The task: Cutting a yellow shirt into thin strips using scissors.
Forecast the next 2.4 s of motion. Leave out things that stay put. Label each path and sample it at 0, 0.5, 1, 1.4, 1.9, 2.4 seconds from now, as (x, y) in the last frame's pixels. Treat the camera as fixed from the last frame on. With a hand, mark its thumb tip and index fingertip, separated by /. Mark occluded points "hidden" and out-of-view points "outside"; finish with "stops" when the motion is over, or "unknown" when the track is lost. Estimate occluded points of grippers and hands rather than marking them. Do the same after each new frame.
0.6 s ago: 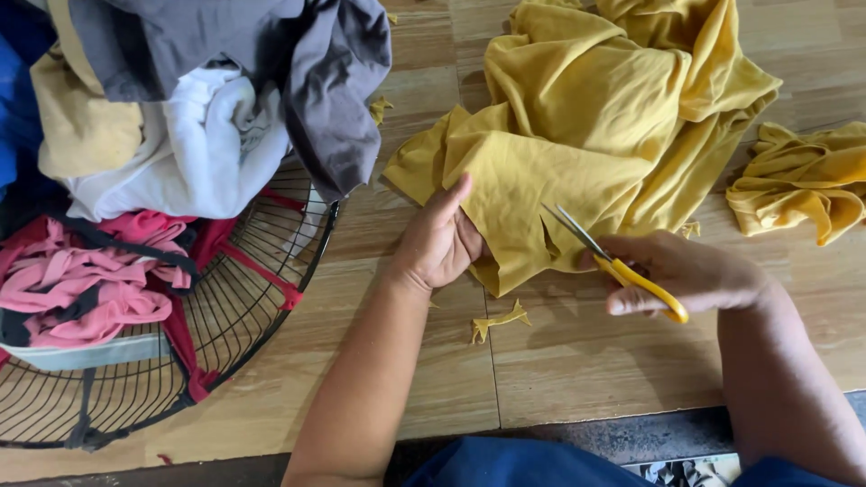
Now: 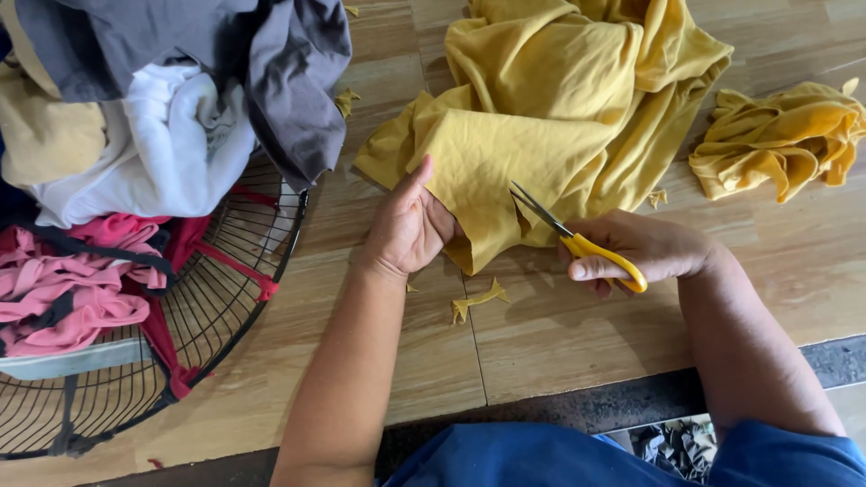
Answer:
yellow-handled scissors: (574, 241) (561, 240) (561, 242) (557, 242) (551, 243) (547, 242)
left hand: (430, 162)/(471, 150) (491, 205)/(486, 177) (482, 206)/(485, 180) (492, 199)/(479, 166) (505, 194)/(481, 180) (506, 200)/(493, 191)
right hand: (578, 276)/(581, 275) (547, 273)/(568, 270) (548, 272)/(565, 274) (543, 276)/(560, 273) (539, 279)/(556, 273) (530, 275)/(546, 270)

